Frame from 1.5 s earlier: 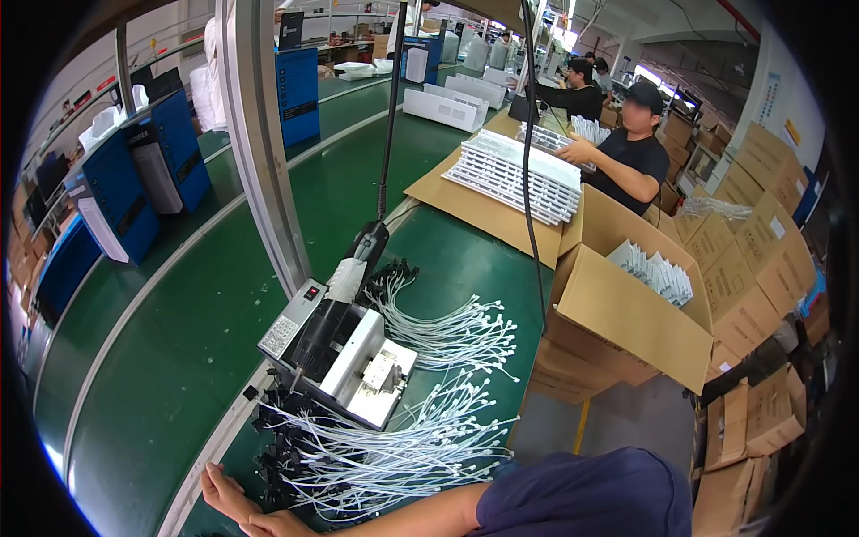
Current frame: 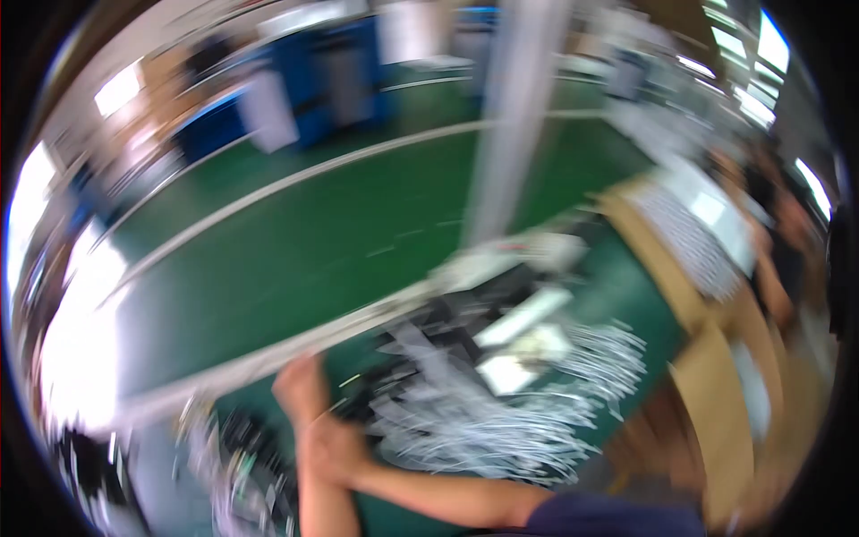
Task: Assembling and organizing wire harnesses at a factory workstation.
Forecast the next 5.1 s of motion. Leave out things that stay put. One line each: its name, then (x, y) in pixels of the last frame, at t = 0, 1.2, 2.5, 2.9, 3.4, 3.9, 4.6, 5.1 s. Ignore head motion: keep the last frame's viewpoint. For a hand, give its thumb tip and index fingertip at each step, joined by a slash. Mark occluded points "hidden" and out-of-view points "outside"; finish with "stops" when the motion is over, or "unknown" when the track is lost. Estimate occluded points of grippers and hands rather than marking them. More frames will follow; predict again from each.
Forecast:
left hand: (315, 361)/(319, 367) (316, 347)/(325, 357) (320, 347)/(329, 360) (315, 351)/(317, 358) (301, 356)/(309, 363) (327, 433)/(322, 427) (299, 389)/(308, 393) (306, 401)/(315, 404)
right hand: (309, 435)/(315, 437) (315, 420)/(326, 433) (307, 434)/(324, 444) (306, 427)/(305, 420) (319, 384)/(324, 392) (309, 400)/(319, 402) (328, 439)/(327, 440) (326, 444)/(323, 442)

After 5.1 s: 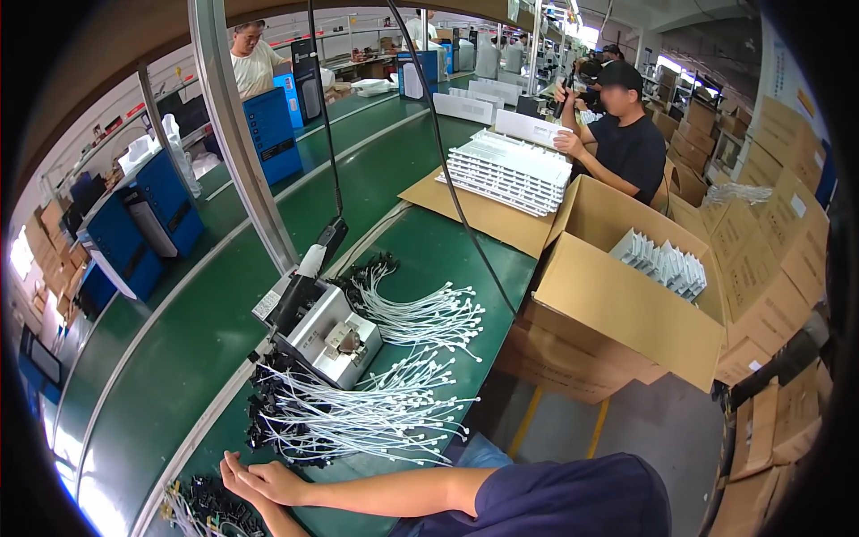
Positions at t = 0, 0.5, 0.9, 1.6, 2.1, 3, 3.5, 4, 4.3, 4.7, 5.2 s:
left hand: (227, 455)/(238, 458) (232, 451)/(240, 454) (232, 446)/(244, 450) (234, 444)/(247, 448) (237, 446)/(249, 450) (232, 477)/(225, 469) (233, 477)/(229, 470) (224, 459)/(237, 460) (226, 455)/(241, 456) (230, 448)/(247, 451) (231, 446)/(247, 449)
right hand: (242, 475)/(248, 480) (242, 475)/(258, 482) (249, 467)/(269, 477) (249, 464)/(271, 474) (251, 468)/(270, 477) (236, 480)/(228, 471) (236, 472)/(224, 455) (240, 463)/(251, 475) (240, 463)/(254, 473) (243, 459)/(258, 469) (245, 457)/(260, 467)

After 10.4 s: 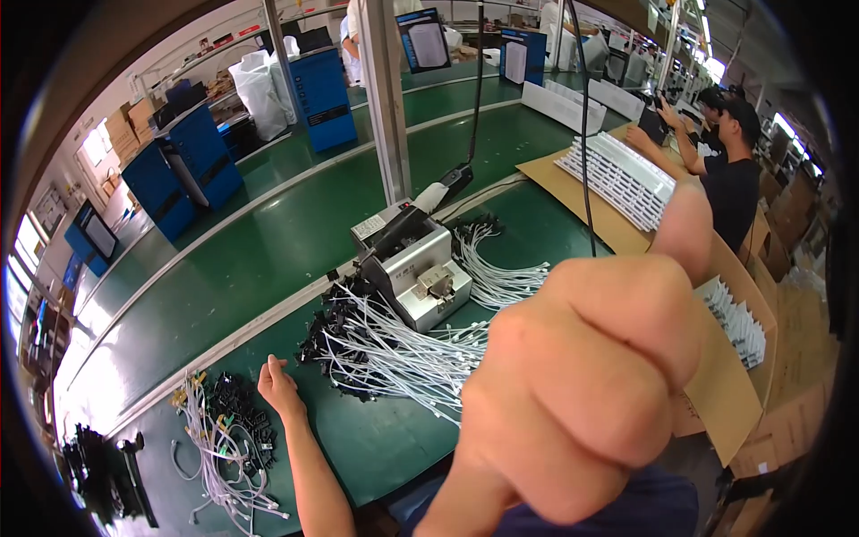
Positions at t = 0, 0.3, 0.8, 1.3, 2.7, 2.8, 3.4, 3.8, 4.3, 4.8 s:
left hand: (269, 356)/(285, 365) (266, 356)/(283, 367) (269, 354)/(286, 364) (268, 356)/(284, 367) (241, 369)/(262, 372) (247, 366)/(267, 371) (257, 363)/(276, 371) stops
right hand: (710, 188)/(711, 277) (748, 286)/(734, 359) (760, 499)/(716, 507) unknown

